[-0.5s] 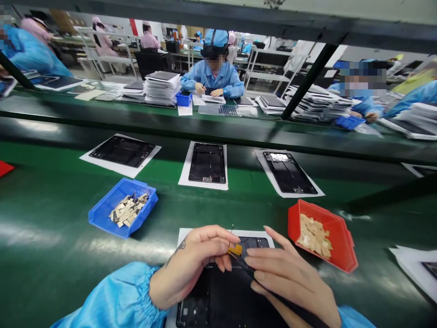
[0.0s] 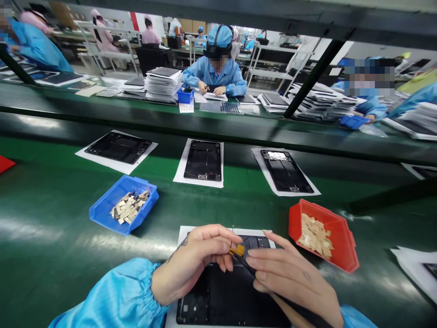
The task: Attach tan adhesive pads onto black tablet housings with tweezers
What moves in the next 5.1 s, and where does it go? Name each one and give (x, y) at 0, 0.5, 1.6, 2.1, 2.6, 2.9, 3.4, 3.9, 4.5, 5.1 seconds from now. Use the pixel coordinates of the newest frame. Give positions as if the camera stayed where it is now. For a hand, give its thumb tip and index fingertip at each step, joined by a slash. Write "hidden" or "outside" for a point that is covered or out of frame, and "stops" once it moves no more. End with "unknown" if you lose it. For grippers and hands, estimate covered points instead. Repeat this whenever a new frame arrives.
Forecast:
black tweezers: (274, 292) (335, 310) (232, 213) (233, 213) (230, 214) (230, 215) (224, 222) stops
small amber adhesive flex piece: (237, 249) (272, 279) (216, 226) (216, 226) (215, 227) (214, 227) (203, 238) stops
left hand: (232, 245)/(242, 242) (230, 292)/(272, 271) (200, 236)/(202, 233) (199, 238)/(202, 236) (200, 240)/(199, 243) (204, 240)/(202, 232) (200, 249)/(206, 243) (200, 248)/(206, 243) (199, 248)/(205, 243) (198, 246)/(203, 236)
right hand: (257, 282)/(252, 282) (311, 277)/(311, 272) (226, 209)/(229, 213) (226, 210)/(229, 214) (225, 211)/(227, 214) (224, 211)/(227, 215) (215, 220)/(219, 222) (213, 224)/(217, 226) stops

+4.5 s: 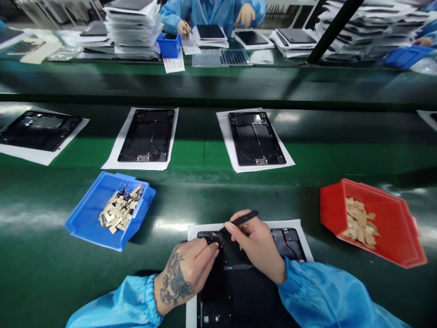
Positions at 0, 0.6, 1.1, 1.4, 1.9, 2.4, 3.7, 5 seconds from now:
black tweezers: (240, 220) (240, 220) (239, 221) (238, 234) (250, 229) (247, 221) (253, 220) (228, 144)
black tablet housing on white sheet: (256, 138) (256, 138) (256, 138) (256, 138) (256, 138) (256, 138) (256, 138) (191, 136)
left hand: (213, 253)/(220, 245) (212, 250)/(217, 237) (213, 248)/(214, 233) (213, 248)/(214, 234) (214, 247)/(214, 233) (213, 248)/(214, 234) (215, 258)/(225, 233) (219, 261)/(224, 235)
right hand: (228, 222)/(231, 224) (227, 223)/(230, 223) (227, 223)/(230, 224) (226, 232)/(227, 231) (236, 231)/(236, 230) (235, 223)/(238, 223) (240, 221)/(237, 217) (219, 147)/(225, 150)

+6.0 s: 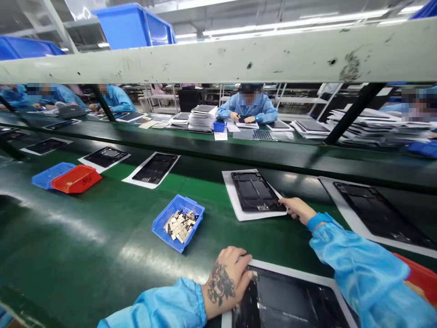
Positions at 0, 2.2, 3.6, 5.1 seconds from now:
black tablet housing on white sheet: (256, 191) (351, 222) stops
left hand: (252, 275)/(254, 259) (259, 263)/(267, 272) (225, 249)/(226, 241) (179, 222)/(175, 226)

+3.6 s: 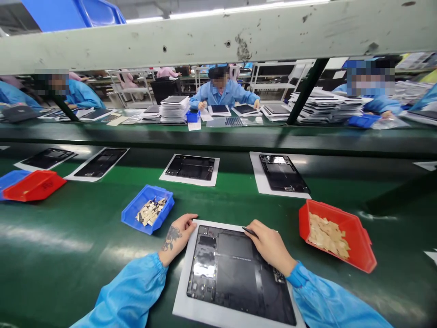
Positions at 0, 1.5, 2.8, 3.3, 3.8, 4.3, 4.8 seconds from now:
black tweezers: (250, 231) (245, 233) (250, 258) (269, 263) (263, 262) stops
black tablet housing on white sheet: (238, 272) (234, 281) stops
small tan-backed adhesive flex piece: hidden hidden (222, 247) (251, 269) (253, 269) (254, 273) (253, 275)
left hand: (195, 223)/(197, 217) (152, 208)/(148, 212) (215, 241)/(212, 243) (252, 266)/(246, 263) (255, 272)/(246, 269) (253, 273)/(249, 274) (254, 274)/(249, 278)
right hand: (248, 230)/(247, 235) (246, 233)/(241, 234) (239, 256)/(237, 258) (253, 267)/(257, 276) (251, 267)/(257, 274) (253, 269)/(257, 273) (253, 270)/(256, 277)

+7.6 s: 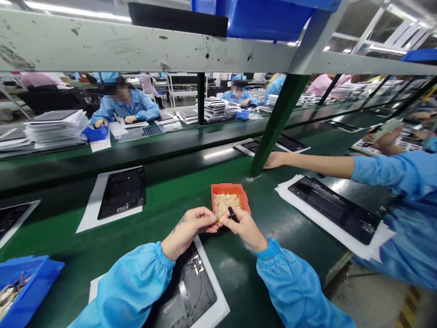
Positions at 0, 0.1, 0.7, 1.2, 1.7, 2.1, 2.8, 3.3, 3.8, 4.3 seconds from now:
black tweezers: (233, 215) (232, 215) (230, 218) (229, 219) (234, 207) (233, 205) (161, 257) (136, 292) (154, 249) (164, 225)
small tan-backed adhesive flex piece: (218, 220) (218, 220) (216, 215) (216, 219) (203, 225) (178, 251) (123, 261) (120, 265) (123, 272) (145, 253)
left hand: (218, 218)/(217, 221) (218, 217)/(219, 222) (214, 216)/(217, 220) (216, 220)/(216, 224) (203, 221)/(200, 223) (174, 247)/(181, 234) (113, 258)/(131, 248) (115, 261)/(130, 251) (110, 266)/(141, 248) (97, 280)/(106, 266)
right hand: (221, 218)/(224, 222) (221, 218)/(223, 222) (218, 217)/(219, 223) (220, 219)/(222, 228) (232, 208)/(228, 205) (227, 201)/(227, 204) (147, 262)/(133, 253) (150, 291)/(106, 295) unknown

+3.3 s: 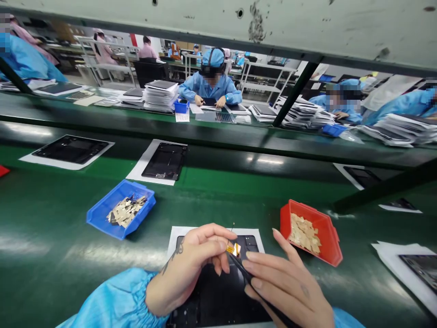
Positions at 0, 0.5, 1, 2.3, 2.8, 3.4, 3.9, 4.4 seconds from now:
black tweezers: (258, 290) (257, 250) (256, 227) (214, 227) (213, 227) (212, 227) (210, 234) (216, 229)
small tan-backed adhesive flex piece: (233, 249) (236, 257) (232, 242) (193, 242) stops
left hand: (229, 242)/(236, 239) (231, 246)/(247, 242) (190, 240)/(197, 231) (188, 251)/(195, 248) (187, 253)/(194, 249) (187, 251)/(191, 238) stops

